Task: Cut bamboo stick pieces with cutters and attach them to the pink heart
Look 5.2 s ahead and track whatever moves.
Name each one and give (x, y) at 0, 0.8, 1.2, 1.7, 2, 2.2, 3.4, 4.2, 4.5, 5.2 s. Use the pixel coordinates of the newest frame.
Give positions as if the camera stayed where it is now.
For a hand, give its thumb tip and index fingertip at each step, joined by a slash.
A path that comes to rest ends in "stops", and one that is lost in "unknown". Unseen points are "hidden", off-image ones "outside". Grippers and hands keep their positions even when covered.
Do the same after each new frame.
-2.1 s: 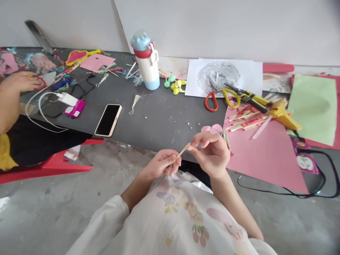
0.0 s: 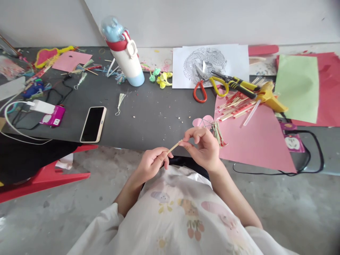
long bamboo stick: (169, 152) (168, 153) (170, 154) (172, 150) (171, 151) (170, 150) (152, 147) (164, 143) (168, 148) (168, 154)
left hand: (166, 152)/(171, 158) (165, 153)/(169, 160) (168, 154)/(172, 161) (169, 151)/(174, 156) (168, 153)/(173, 155) (167, 153)/(172, 155) (153, 147)/(159, 147) (159, 146)/(164, 145) (161, 150)/(167, 150) (161, 154)/(167, 158)
right hand: (181, 142)/(196, 145) (183, 146)/(194, 150) (182, 143)/(197, 149) (184, 140)/(197, 147) (184, 142)/(194, 146) (183, 144)/(195, 148) (182, 149)/(184, 149) (191, 138)/(196, 138) (186, 146)/(197, 148) (191, 150)/(198, 162)

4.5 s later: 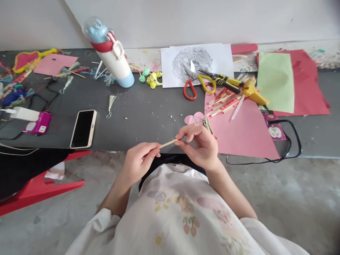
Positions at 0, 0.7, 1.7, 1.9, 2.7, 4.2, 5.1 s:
long bamboo stick: (160, 147) (161, 152) (161, 148) (162, 148) (161, 149) (169, 152) (173, 155)
left hand: (155, 149)/(161, 149) (155, 153)/(161, 157) (155, 153)/(162, 148) (155, 153)/(163, 148) (156, 153)/(163, 147) (165, 153)/(170, 157) (170, 155)/(173, 161)
right hand: (178, 142)/(188, 143) (183, 146)/(190, 156) (182, 143)/(194, 156) (183, 142)/(193, 155) (180, 142)/(194, 151) (181, 141)/(192, 144) (183, 145)/(194, 144)

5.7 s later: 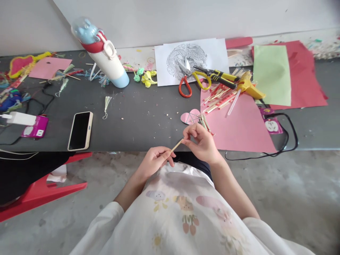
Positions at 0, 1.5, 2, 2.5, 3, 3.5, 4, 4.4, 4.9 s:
long bamboo stick: (172, 151) (220, 137) (234, 121) (233, 124) (230, 126) stops
pink paper heart: (191, 117) (191, 117) (193, 117) (189, 125) (177, 124) (172, 127) stops
left hand: (172, 150)/(174, 157) (208, 134)/(206, 135) (188, 118)/(190, 113) (182, 121)/(187, 118) (169, 121)/(173, 117) (165, 126)/(169, 122) (159, 126)/(161, 124) (164, 131)/(169, 131) (168, 135)/(171, 135)
right hand: (183, 140)/(195, 138) (224, 129)/(219, 133) (229, 121)/(222, 121) (221, 120)/(214, 121) (199, 133)/(194, 133) (186, 137)/(185, 140) (184, 130)/(184, 132) (184, 125)/(182, 126) (213, 124)/(211, 125)

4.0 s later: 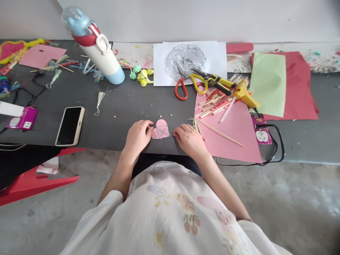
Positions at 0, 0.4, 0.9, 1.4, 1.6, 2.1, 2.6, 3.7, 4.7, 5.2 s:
left hand: (151, 128)/(154, 126) (156, 133)/(161, 133) (160, 137)/(163, 138) (163, 138)/(165, 138) (164, 138)/(165, 138) (163, 138)/(163, 139) (162, 138)/(164, 140) (157, 144)/(163, 144) (159, 126)/(161, 126) (161, 122)/(163, 118)
right hand: (176, 133)/(176, 135) (176, 128)/(175, 130) (204, 130)/(203, 131) (195, 131)/(196, 129) (195, 131)/(196, 129) (201, 131)/(200, 128) (194, 126)/(193, 128) (177, 127)/(176, 128) (184, 130)/(181, 131) (185, 132)/(183, 133)

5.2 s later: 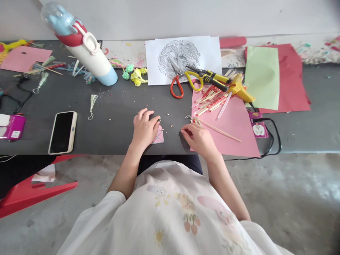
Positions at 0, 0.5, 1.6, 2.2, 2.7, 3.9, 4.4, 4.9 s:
long bamboo stick: (218, 130) (218, 130) (218, 130) (218, 130) (218, 130) (217, 129) (227, 129) (207, 133)
left hand: (158, 122)/(160, 118) (159, 124)/(161, 120) (174, 121)/(172, 122) (184, 128)/(182, 133) (184, 133)/(181, 136) (164, 122)/(164, 124) (175, 123)/(178, 122) (204, 121)/(200, 120)
right hand: (184, 132)/(181, 132) (186, 132)/(183, 134) (191, 133)/(187, 134) (186, 133)/(184, 131) (186, 136)/(182, 134) (219, 130)/(218, 128) (229, 132)/(226, 133) (209, 141)/(206, 142)

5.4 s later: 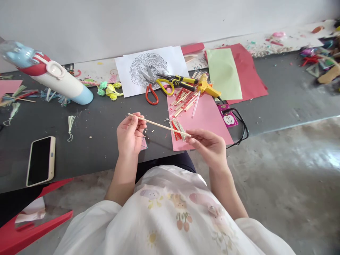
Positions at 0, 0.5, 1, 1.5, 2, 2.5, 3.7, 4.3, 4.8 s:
long bamboo stick: (159, 125) (156, 129) (157, 136) (153, 140) (141, 148) (126, 154) (121, 148) (114, 156) (116, 157)
yellow and black cutters: (181, 81) (181, 81) (181, 81) (181, 81) (181, 81) (177, 83) (170, 114) (150, 151) (148, 152)
left hand: (138, 113)/(139, 115) (133, 122)/(132, 121) (167, 140)/(170, 136) (170, 136)/(170, 136) (157, 142)/(158, 142) (141, 146)/(145, 148) (122, 144)/(130, 143) (115, 154)/(124, 151) (117, 155)/(126, 152)
right hand: (189, 139)/(187, 132) (180, 140)/(180, 137) (179, 139)/(178, 140) (197, 127)/(194, 125) (195, 103)/(195, 101) (179, 90)/(186, 80) (179, 127)/(175, 107) (162, 162)/(154, 147) (159, 162)/(151, 148)

